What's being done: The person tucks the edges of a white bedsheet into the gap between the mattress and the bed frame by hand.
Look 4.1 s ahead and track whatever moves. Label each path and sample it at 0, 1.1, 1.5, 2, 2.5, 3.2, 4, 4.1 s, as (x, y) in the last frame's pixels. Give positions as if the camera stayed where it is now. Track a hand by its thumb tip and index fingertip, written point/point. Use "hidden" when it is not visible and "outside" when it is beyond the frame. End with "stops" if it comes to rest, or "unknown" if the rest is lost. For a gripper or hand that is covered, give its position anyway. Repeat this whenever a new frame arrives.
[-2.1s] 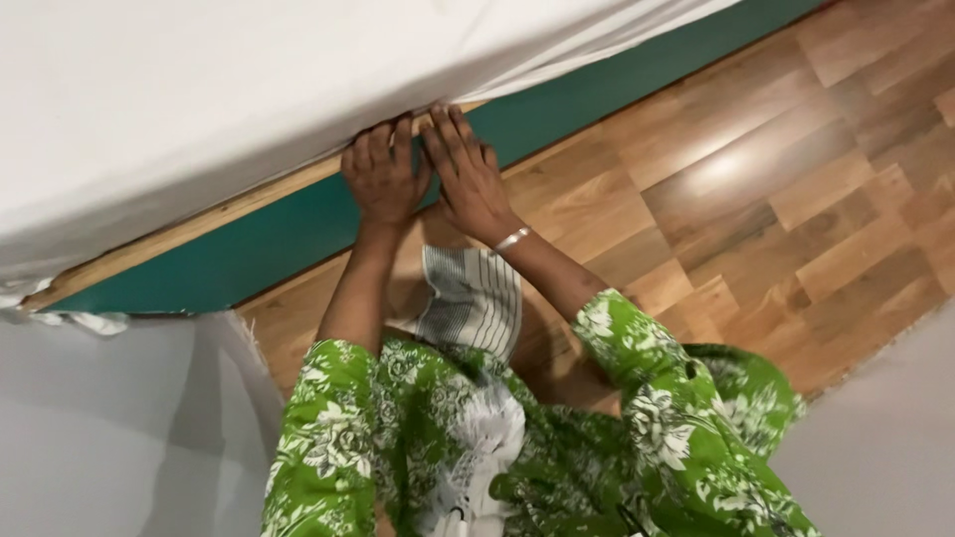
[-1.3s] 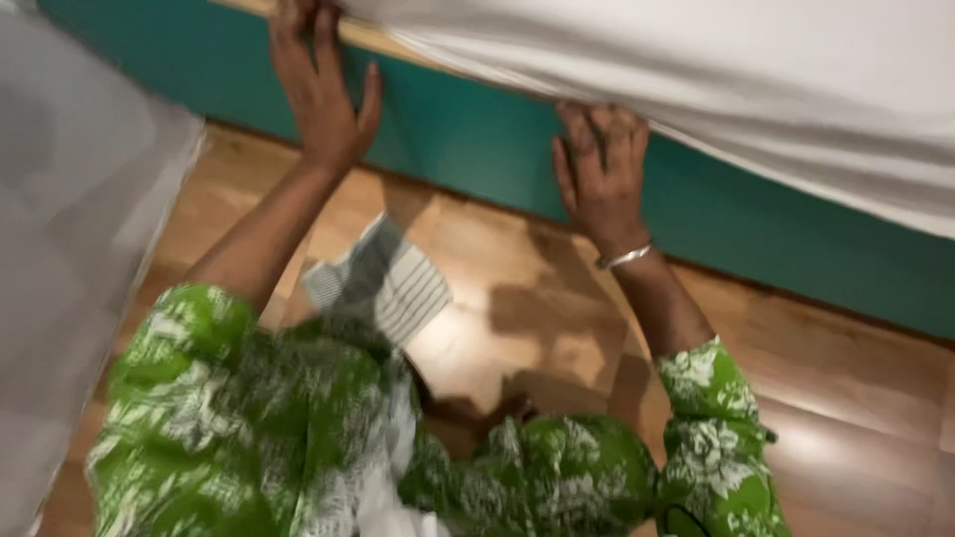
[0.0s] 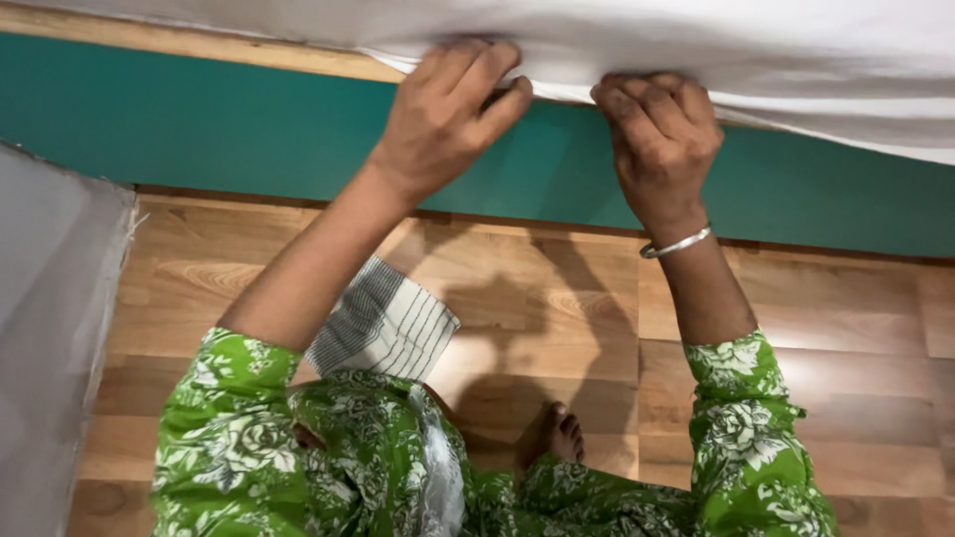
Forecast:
white bedsheet: (597, 37) (593, 32) (580, 30) (548, 48) (535, 7) (519, 34) (485, 14) (495, 18)
left hand: (505, 90)/(527, 75) (528, 134)/(524, 74) (529, 144)/(539, 90) (535, 133)/(538, 94) (443, 127)/(447, 66) (449, 123)/(425, 75) (421, 122)/(394, 66) (422, 117)/(394, 67)
right hand: (614, 93)/(600, 89) (586, 163)/(605, 93) (575, 152)/(572, 92) (575, 127)/(575, 92) (512, 144)/(508, 80) (518, 122)/(498, 69) (446, 104)/(423, 57) (446, 104)/(426, 58)

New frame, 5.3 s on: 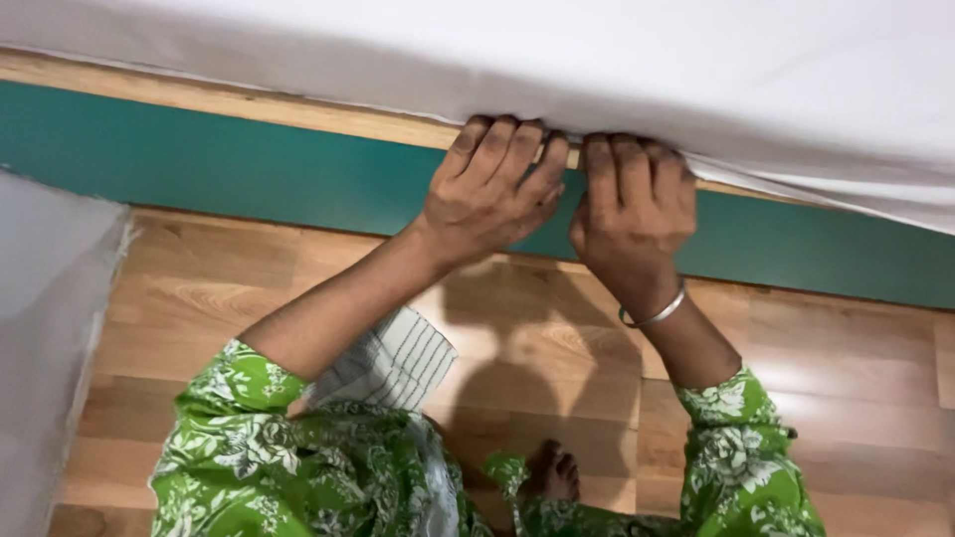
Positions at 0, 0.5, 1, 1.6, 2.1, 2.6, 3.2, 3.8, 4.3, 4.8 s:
white bedsheet: (552, 63) (552, 61) (555, 81) (466, 2) (429, 22) (514, 23) (559, 63) (575, 52) (579, 107) (594, 75)
left hand: (551, 185)/(558, 139) (572, 211)/(593, 159) (624, 201)/(627, 150) (464, 166)/(471, 117) (485, 174)/(469, 120) (552, 223)/(569, 170) (632, 204)/(639, 155) (640, 238)/(681, 190) (686, 226)/(714, 185) (676, 215)/(719, 180)
right hand: (605, 181)/(602, 136) (626, 207)/(640, 165) (647, 182)/(651, 151) (502, 201)/(508, 138) (500, 169)/(493, 121) (579, 231)/(599, 171) (663, 193)/(665, 151) (671, 238)/(713, 194) (732, 211)/(750, 176) (734, 233)/(779, 197)

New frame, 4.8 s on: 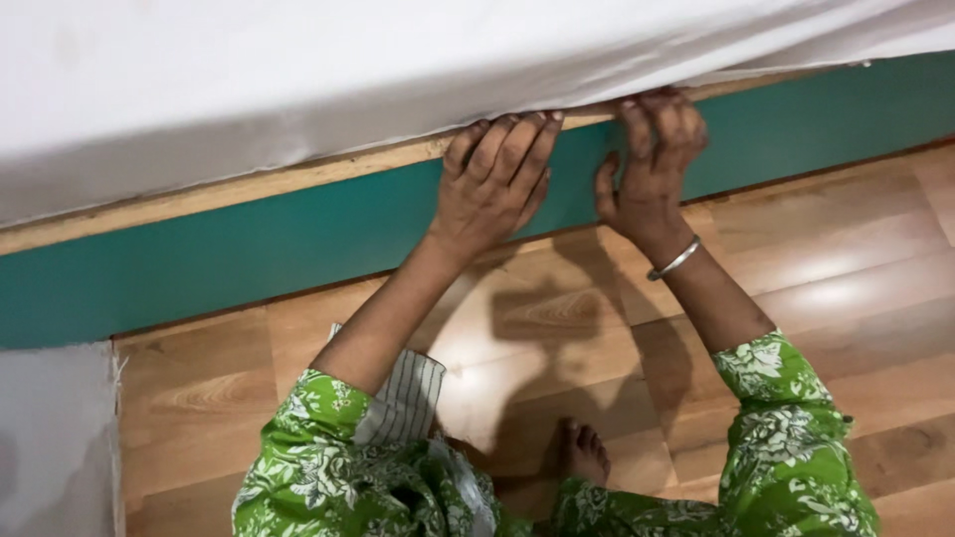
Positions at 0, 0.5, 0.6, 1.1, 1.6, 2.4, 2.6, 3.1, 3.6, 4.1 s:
white bedsheet: (403, 67) (412, 58) (410, 72) (382, 69) (414, 87) (342, 67) (357, 92) (378, 89) (321, 88) (341, 109)
left hand: (542, 162)/(553, 114) (589, 154)/(598, 103) (595, 154)/(597, 105) (599, 180)/(618, 120) (617, 135)/(629, 95) (535, 156)/(526, 95) (557, 161)/(531, 110) (556, 162)/(541, 114) (453, 172)/(439, 120) (439, 174)/(447, 129)
right hand: (617, 155)/(629, 105) (664, 130)/(655, 78) (675, 129)/(658, 86) (644, 141)/(654, 85) (626, 127)/(647, 87) (567, 150)/(557, 92) (570, 153)/(555, 99) (552, 153)/(563, 105) (491, 173)/(477, 126) (499, 146)/(478, 127)

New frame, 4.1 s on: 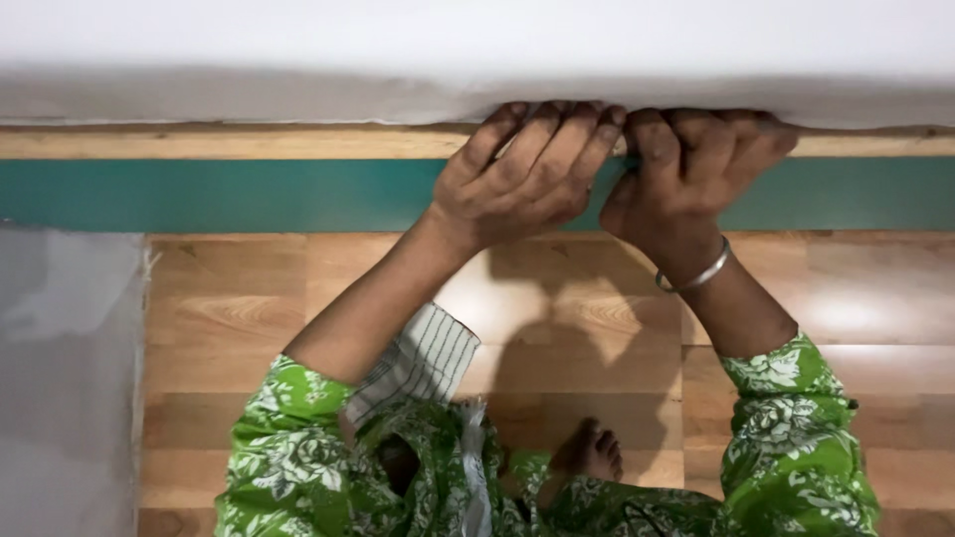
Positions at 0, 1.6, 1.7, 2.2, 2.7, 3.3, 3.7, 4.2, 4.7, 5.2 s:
white bedsheet: (477, 54) outside outside outside outside (651, 23) (724, 64) (690, 33) (709, 44) outside
right hand: (650, 144)/(635, 115) (325, 212)/(255, 167) (209, 167)/(116, 106) (112, 100)/(15, 34) (395, 191)/(343, 116) (797, 138)/(797, 108) (929, 162)/(909, 120) (808, 237)/(857, 189) outside outside

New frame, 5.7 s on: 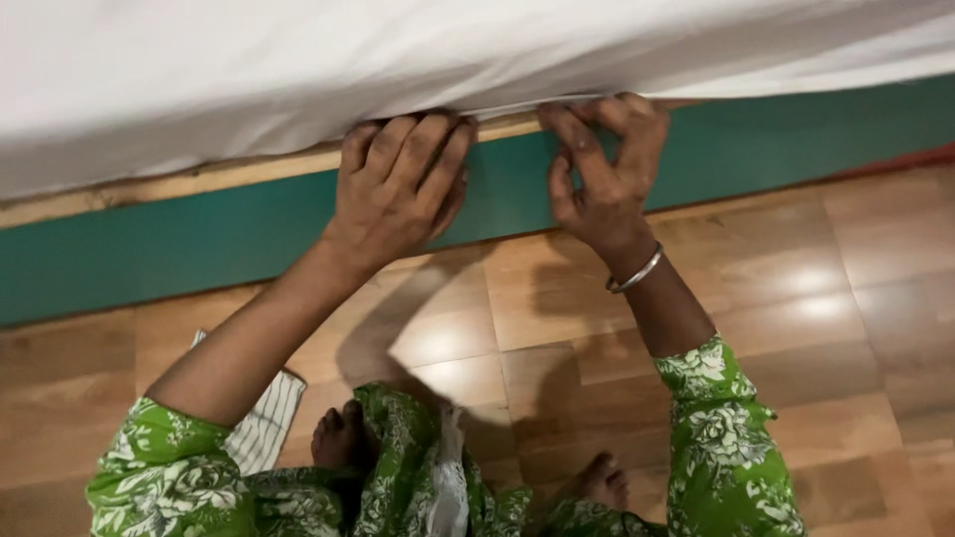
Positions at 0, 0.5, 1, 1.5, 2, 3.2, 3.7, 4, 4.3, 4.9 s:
white bedsheet: (418, 60) (391, 60) (377, 68) (385, 61) (387, 65) (414, 71) (414, 27) (421, 28) (419, 59) (429, 21)
left hand: (460, 169)/(469, 126) (488, 189)/(467, 125) (498, 190)/(490, 127) (445, 181)/(437, 126) (479, 180)/(435, 126) (566, 148)/(575, 116) (585, 186)/(598, 121) (596, 181)/(617, 119) (608, 162)/(630, 124) (608, 159)/(639, 115)
right hand: (561, 153)/(546, 110) (536, 158)/(514, 114) (527, 151)/(526, 107) (507, 173)/(486, 120) (486, 149)/(479, 111) (590, 121)/(603, 89) (627, 154)/(638, 87) (641, 164)/(644, 102) (635, 129)/(645, 104) (630, 132)/(662, 89)

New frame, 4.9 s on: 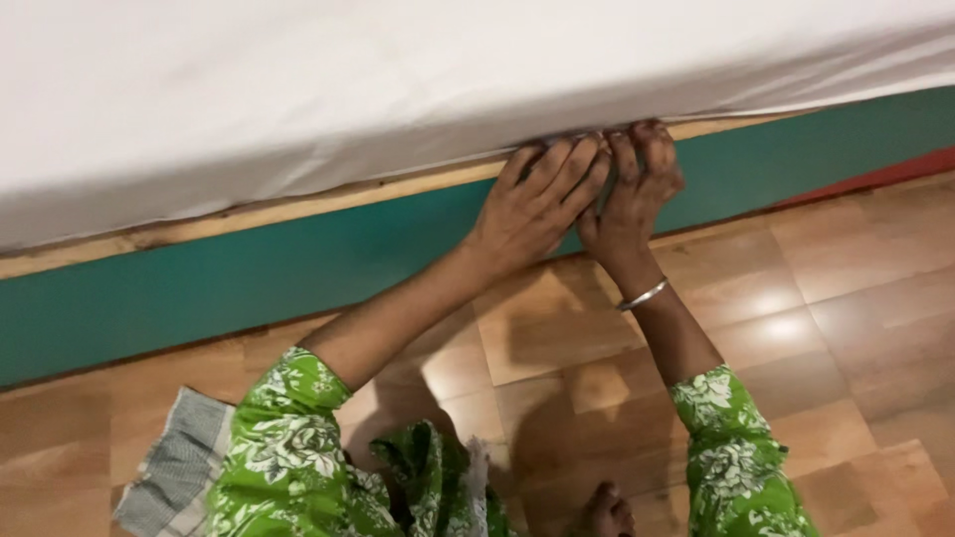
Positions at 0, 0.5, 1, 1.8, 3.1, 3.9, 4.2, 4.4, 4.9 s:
white bedsheet: (418, 82) (412, 105) (402, 123) (407, 124) (362, 133) (340, 102) (329, 118) (348, 110) (370, 111)
left hand: (580, 192)/(604, 153) (621, 192)/(636, 151) (608, 192)/(630, 148) (567, 198)/(587, 167) (499, 200)/(497, 175) (424, 223)/(411, 189) (430, 254)/(407, 200) (428, 216)/(410, 182) (482, 248)/(477, 186)
right hand: (596, 170)/(620, 132) (613, 162)/(649, 132) (631, 153)/(650, 129) (592, 158)/(604, 143) (498, 175)/(504, 159) (431, 202)/(419, 172) (418, 196)/(425, 173) (420, 202)/(424, 168) (475, 218)/(482, 169)

